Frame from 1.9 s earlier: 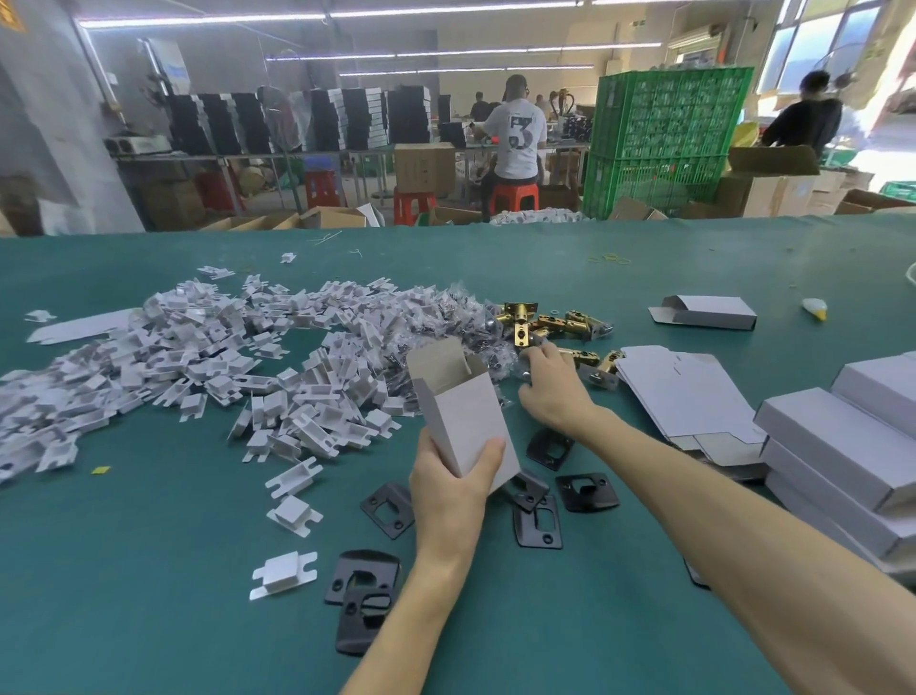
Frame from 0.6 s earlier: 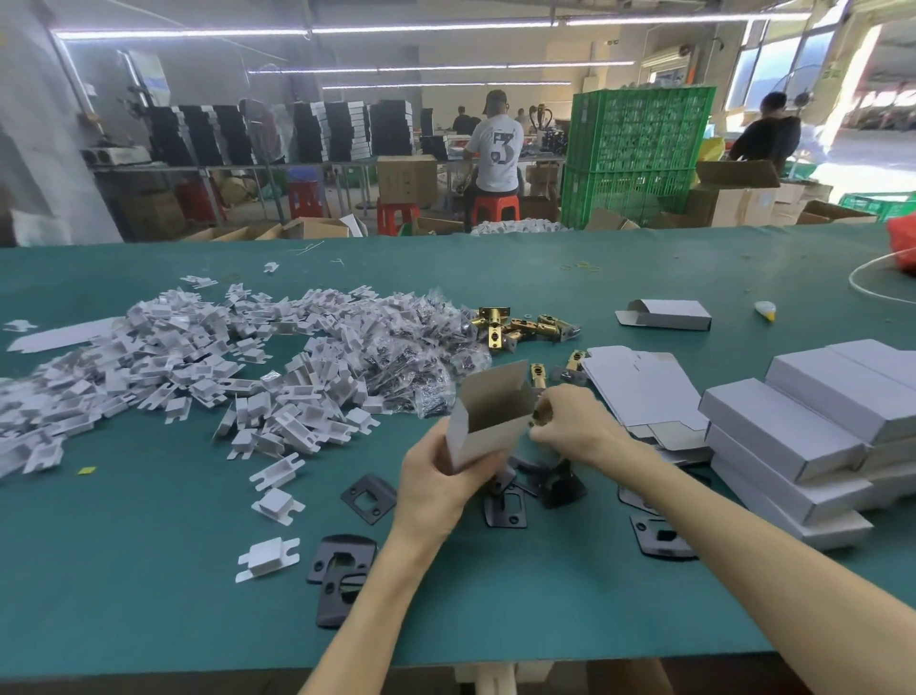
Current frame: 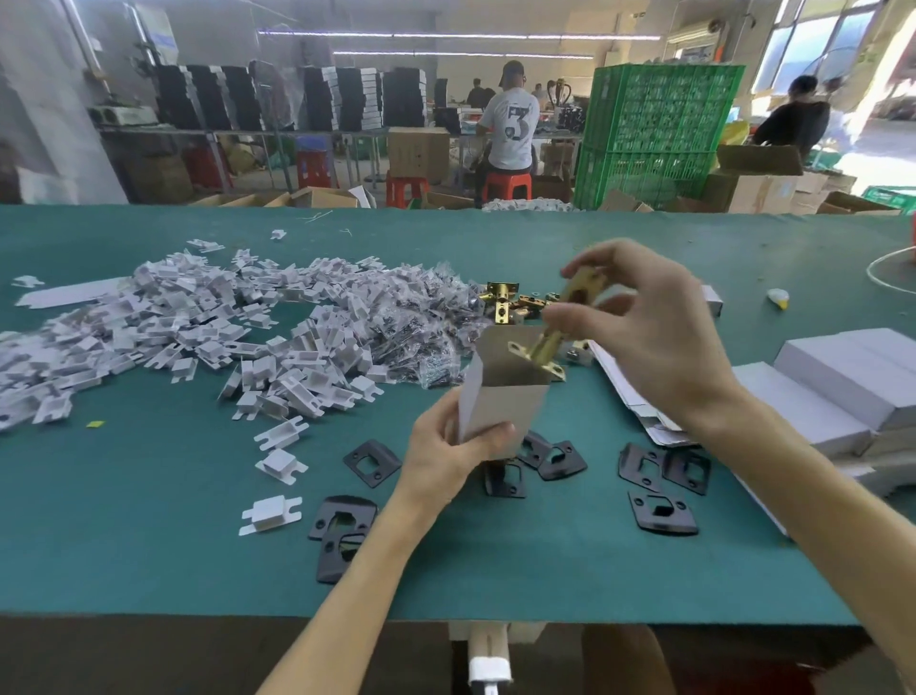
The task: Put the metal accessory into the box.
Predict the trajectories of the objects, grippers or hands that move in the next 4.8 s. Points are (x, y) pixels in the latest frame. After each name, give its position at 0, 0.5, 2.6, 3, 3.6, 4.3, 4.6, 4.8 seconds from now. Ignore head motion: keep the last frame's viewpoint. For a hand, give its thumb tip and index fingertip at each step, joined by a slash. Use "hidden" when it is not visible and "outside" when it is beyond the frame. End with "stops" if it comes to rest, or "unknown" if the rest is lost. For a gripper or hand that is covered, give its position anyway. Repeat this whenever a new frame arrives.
small white cardboard box: (504, 394) (497, 422) hidden hidden (473, 430) (483, 429) (487, 431) (488, 435)
brass door latch: (561, 321) (476, 363) hidden hidden hidden hidden hidden hidden
small white folded insert: (282, 466) (282, 466) (267, 467) (297, 437) (432, 331) (490, 358) (494, 375) hidden
right hand: (543, 319)/(563, 283) (476, 372)/(476, 358) (245, 467)/(281, 434) (300, 439)/(309, 423) (412, 336)/(424, 339) (485, 362)/(489, 345) (494, 376)/(496, 367) (503, 382)/(511, 369)

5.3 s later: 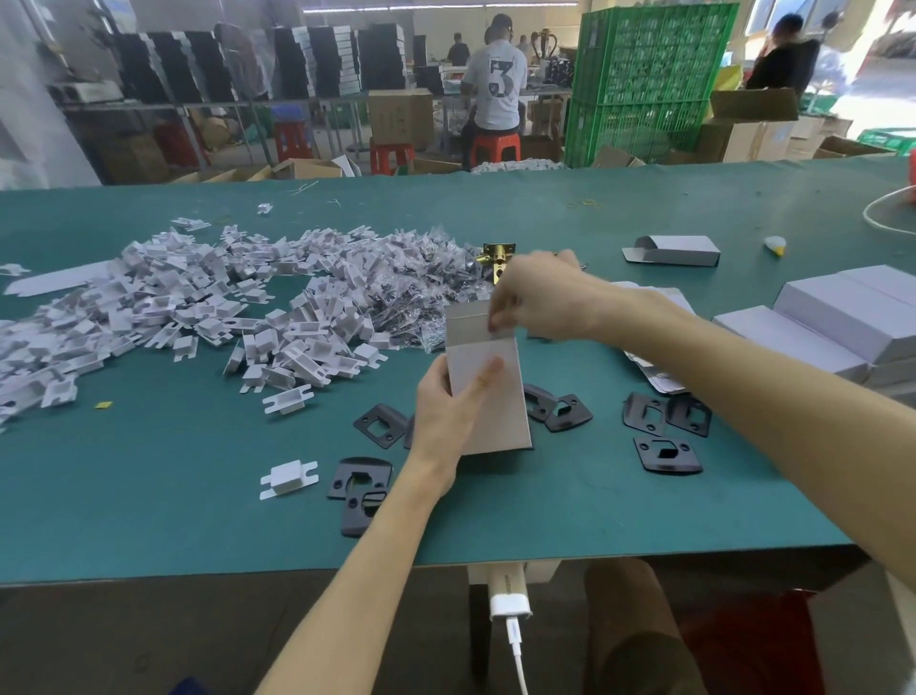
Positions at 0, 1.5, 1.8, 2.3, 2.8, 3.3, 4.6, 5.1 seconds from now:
small white cardboard box: (488, 384) (463, 377) (469, 376) (487, 378) (492, 383) (492, 384) (494, 385) (467, 377)
black metal strike plate: (538, 403) (548, 393) (566, 393) (535, 297) (485, 317) (482, 327) hidden hidden
left hand: (497, 357)/(484, 355) (439, 340)/(451, 347) (449, 343)/(460, 349) (487, 356)/(476, 357) (493, 358)/(481, 352) (495, 361)/(485, 359) (491, 357)/(481, 363) (450, 335)/(454, 346)
right hand: (493, 314)/(492, 320) (535, 393)/(544, 377) (568, 385)/(561, 377) (544, 287)/(546, 277) (486, 310)/(479, 303) (484, 312)/(465, 315) (446, 228)/(460, 240) (458, 329)/(456, 319)

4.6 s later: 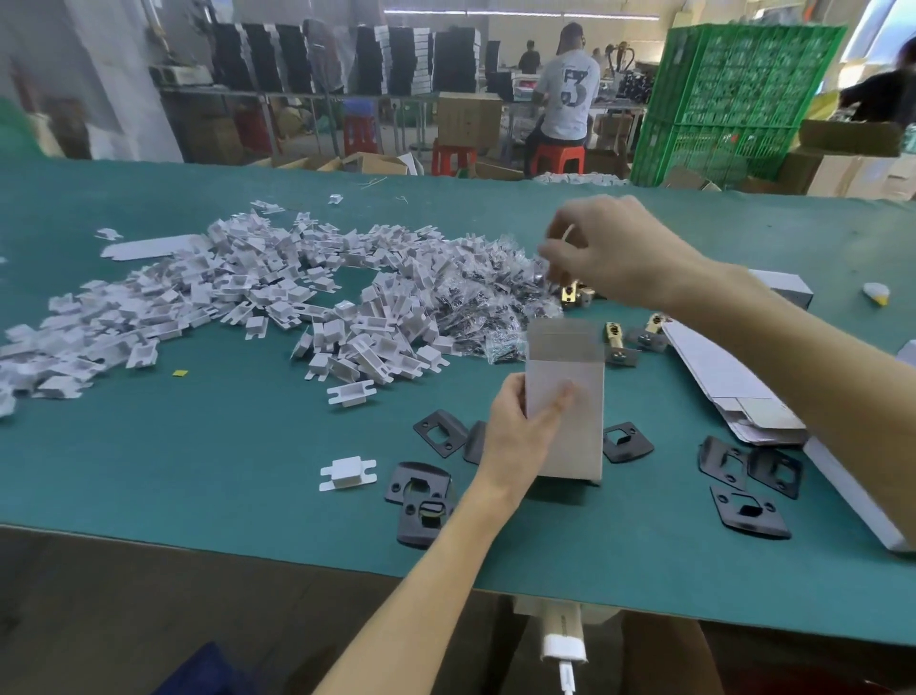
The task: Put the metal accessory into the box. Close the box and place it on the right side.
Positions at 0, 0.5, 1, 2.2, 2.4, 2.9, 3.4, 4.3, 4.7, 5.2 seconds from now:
small white cardboard box: (565, 408) (540, 397) (540, 397) (564, 408) (561, 409) (566, 412) (565, 415) (586, 417) (589, 425) (594, 445)
left hand: (568, 380)/(552, 383) (528, 352)/(527, 362) (539, 359)/(531, 371) (587, 386)/(557, 378) (585, 385)/(556, 378) (587, 387)/(560, 381) (585, 383)/(560, 382) (571, 390)/(547, 349) (567, 393)/(556, 359) (576, 397)/(578, 388)
right hand: (541, 241)/(551, 255) (528, 343)/(525, 333) (533, 365)/(526, 357) (581, 322)/(577, 315) (580, 342)/(579, 340) (596, 350)/(577, 359) (580, 369)/(579, 388) (604, 401)/(621, 357) (606, 403)/(618, 363) (610, 408)/(608, 390)

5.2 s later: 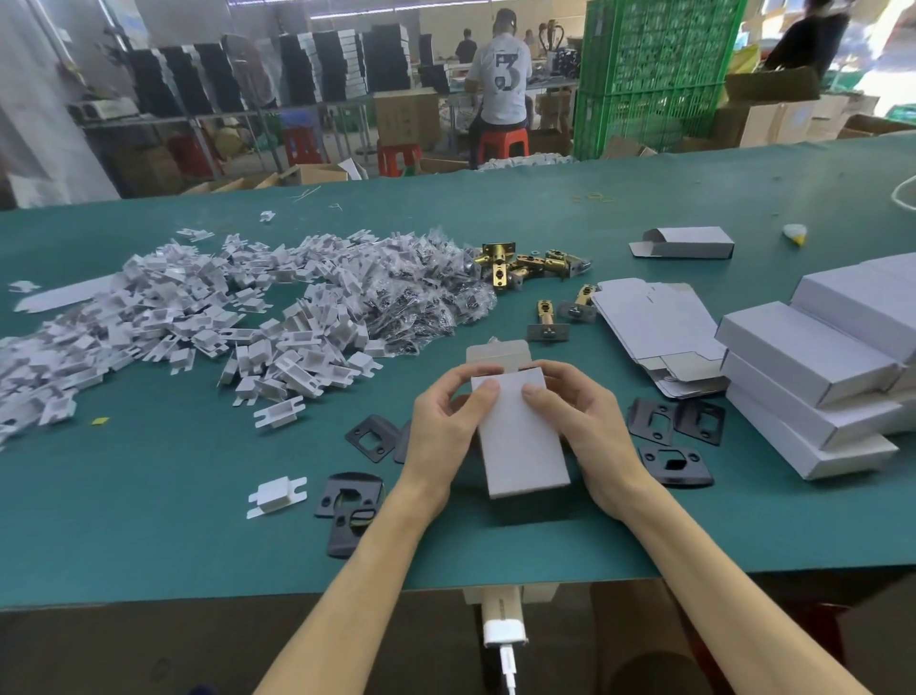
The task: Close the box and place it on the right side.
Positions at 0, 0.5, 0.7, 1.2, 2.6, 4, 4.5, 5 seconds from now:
small white cardboard box: (518, 427) (529, 437) (527, 437) (482, 382) (522, 383) stops
left hand: (494, 382)/(497, 373) (506, 389)/(516, 371) (503, 391)/(514, 370) (445, 361)/(407, 329) (469, 386)/(459, 355) (460, 384)/(461, 363) (458, 381)/(456, 361) (456, 386)/(456, 355)
right hand: (527, 387)/(526, 370) (529, 389)/(515, 385) (522, 387)/(533, 366) (522, 387)/(518, 370) (551, 368)/(565, 318) (552, 367)/(559, 330) (548, 369)/(553, 334) (545, 372)/(552, 339)

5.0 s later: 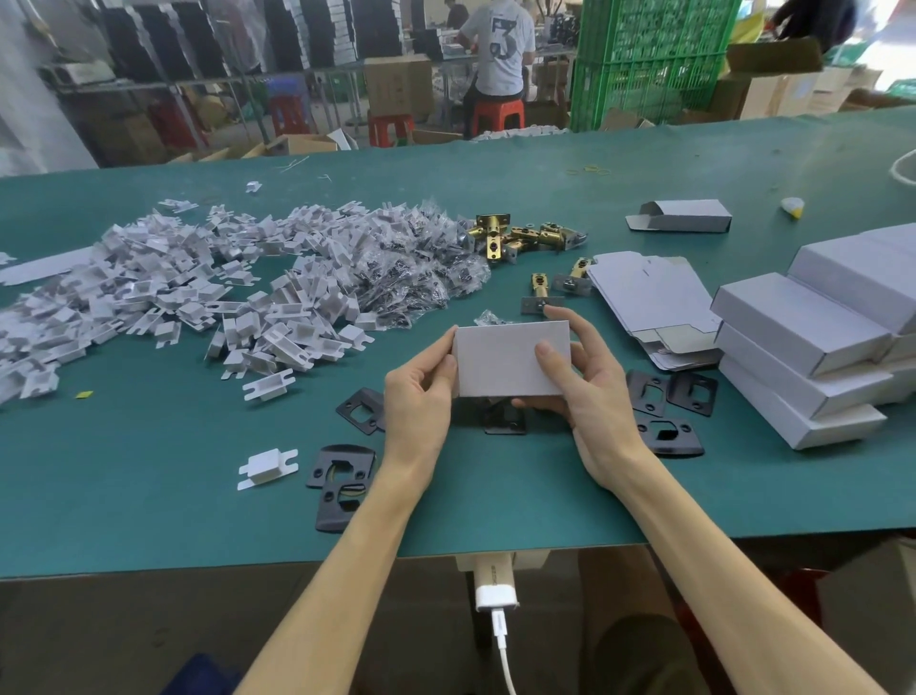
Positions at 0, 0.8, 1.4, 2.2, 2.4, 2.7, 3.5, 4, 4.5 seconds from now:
small white cardboard box: (512, 360) (513, 357) (514, 360) (482, 352) (492, 365) (491, 365) (785, 286) (795, 288) (804, 285)
left hand: (448, 358)/(449, 326) (463, 351)/(458, 321) (482, 376)/(458, 324) (434, 347)/(446, 333) (445, 348)/(461, 333) (456, 348)/(470, 334) (469, 357)/(496, 369) stops
right hand: (538, 342)/(546, 309) (533, 347)/(550, 332) (524, 352)/(549, 335) (491, 395)/(527, 311) (495, 413)/(530, 350) (486, 403)/(480, 318) (761, 304)/(771, 266) (743, 300)/(763, 242) (760, 294)/(785, 238)

